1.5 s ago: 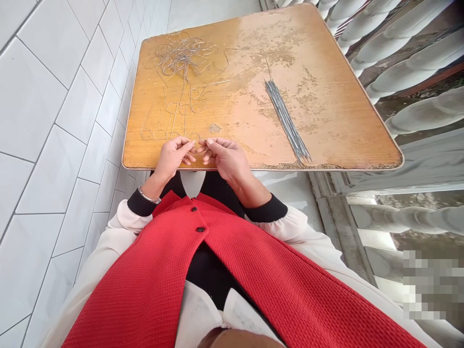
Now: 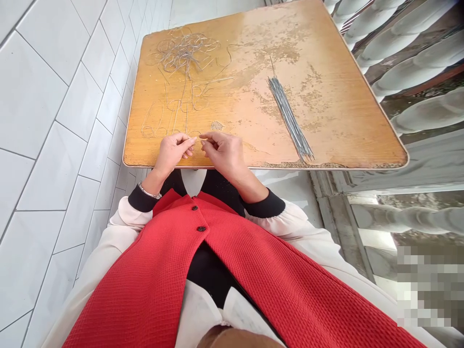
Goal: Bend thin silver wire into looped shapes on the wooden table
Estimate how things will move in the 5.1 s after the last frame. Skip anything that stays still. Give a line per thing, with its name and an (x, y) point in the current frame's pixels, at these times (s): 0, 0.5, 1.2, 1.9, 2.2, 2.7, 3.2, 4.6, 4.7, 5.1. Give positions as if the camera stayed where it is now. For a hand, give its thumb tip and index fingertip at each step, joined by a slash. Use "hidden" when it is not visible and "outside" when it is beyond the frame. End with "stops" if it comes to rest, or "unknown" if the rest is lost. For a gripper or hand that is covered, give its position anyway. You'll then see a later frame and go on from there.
right hand: (202, 142)/(196, 140) (208, 136)/(204, 140) (203, 141)/(196, 144) (210, 128)/(205, 135) (205, 132)/(205, 142) (204, 139)/(198, 140) (205, 138)/(197, 140) (209, 132)/(202, 136) (205, 135)/(201, 136) (203, 139)/(196, 139)

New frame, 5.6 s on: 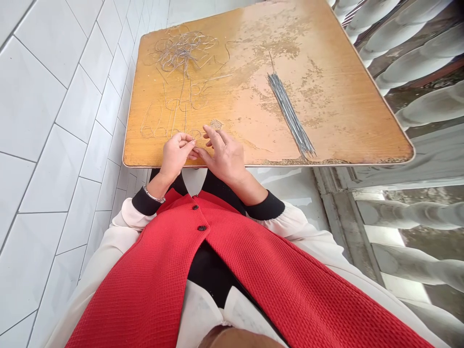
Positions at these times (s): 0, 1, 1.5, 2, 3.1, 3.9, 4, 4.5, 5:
thin silver looped wire: (196, 138) (200, 140) (200, 139) (200, 136) (201, 129) (198, 125) stops
left hand: (193, 141)/(191, 142) (197, 139)/(194, 146) (198, 135)/(197, 141) (191, 139)/(194, 134) (193, 148)/(196, 137) (196, 155)/(194, 141) (196, 155)/(193, 140) (195, 144)/(193, 127) (204, 123)/(202, 105)
right hand: (196, 148)/(198, 128) (203, 141)/(208, 148) (202, 141)/(207, 146) (204, 136)/(207, 141) (216, 131)/(212, 130) (201, 154)/(196, 138) (202, 154)/(196, 138) (210, 128)/(206, 107) (204, 118)/(203, 100)

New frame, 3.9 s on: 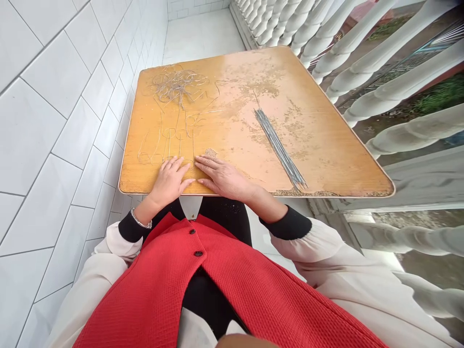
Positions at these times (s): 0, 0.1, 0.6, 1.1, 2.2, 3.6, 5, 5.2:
thin silver hooked wire: (205, 113) (205, 113) (205, 113) (205, 113) (215, 114) (217, 99) hidden (206, 125)
left hand: (192, 180)/(190, 165) (192, 180)/(189, 165) (191, 170)/(189, 154) (199, 148)/(197, 132) unknown
right hand: (197, 179)/(192, 163) (198, 180)/(192, 164) (205, 155)/(200, 135) (199, 144)/(198, 128) (223, 120)/(215, 124) (217, 98)/(218, 99) unknown

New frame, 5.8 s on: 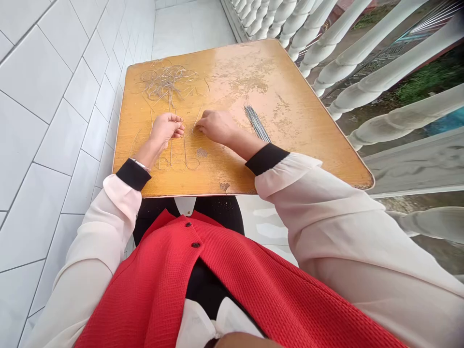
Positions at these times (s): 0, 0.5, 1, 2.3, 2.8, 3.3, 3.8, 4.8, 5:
left hand: (178, 126)/(181, 123) (196, 126)/(191, 131) (196, 125)/(197, 130) (180, 113)/(183, 118) (177, 118)/(180, 123) (179, 122)/(183, 126) (185, 117)/(189, 122) (178, 131)/(180, 135) (179, 134)/(179, 136)
right hand: (202, 127)/(197, 129) (206, 122)/(201, 123) (203, 118)/(209, 121) (204, 127)/(198, 128) (202, 138)/(202, 140) (201, 136)/(200, 139) (214, 117)/(209, 122) (195, 131)/(190, 135) (194, 131)/(191, 137)

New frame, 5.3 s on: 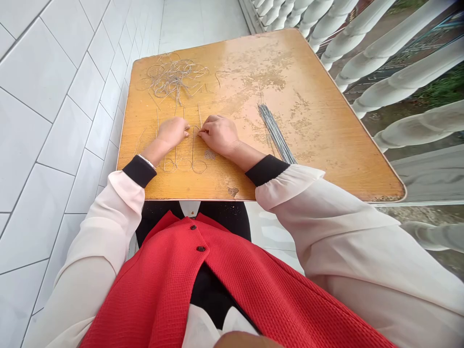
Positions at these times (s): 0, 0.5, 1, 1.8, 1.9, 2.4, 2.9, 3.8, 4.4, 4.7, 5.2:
thin silver looped wire: (176, 159) (176, 159) (176, 159) (174, 157) (174, 158) (177, 157) (202, 138) (199, 145) (194, 138) stops
left hand: (186, 135)/(188, 130) (187, 113)/(186, 118) (200, 110)/(208, 123) (175, 155)/(177, 151) (175, 155)/(176, 155) (175, 154)/(174, 153) (198, 140)/(200, 143) (197, 146)/(198, 148) (195, 128)/(191, 147) (194, 130)/(190, 147) (193, 134)/(190, 148)
right hand: (201, 130)/(197, 134) (202, 121)/(198, 126) (198, 122)/(198, 138) (183, 121)/(192, 127) (183, 120)/(190, 125) (200, 123)/(203, 130) (204, 135)/(200, 140) (197, 137)/(202, 142) (198, 136)/(197, 138) (197, 138)/(198, 139) (197, 140)/(193, 144)

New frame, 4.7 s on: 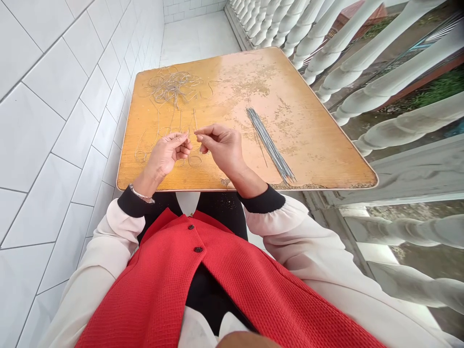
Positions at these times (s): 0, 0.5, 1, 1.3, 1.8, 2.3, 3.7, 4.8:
thin silver looped wire: (191, 134) (189, 136) (191, 138) (195, 142) (208, 153) (206, 158) (207, 164) (204, 163)
left hand: (190, 128)/(187, 143) (189, 133)/(187, 145) (187, 136)/(187, 141) (187, 138)/(189, 142) (194, 145)/(194, 151) (191, 152)/(194, 154) (192, 160)/(203, 152) (194, 176)/(203, 169)
right hand: (193, 136)/(194, 137) (193, 137)/(190, 141) (196, 134)/(195, 133) (195, 140)/(197, 145) (223, 155)/(216, 152) (218, 155)/(213, 158) (217, 167)/(210, 165) (209, 156)/(207, 159)

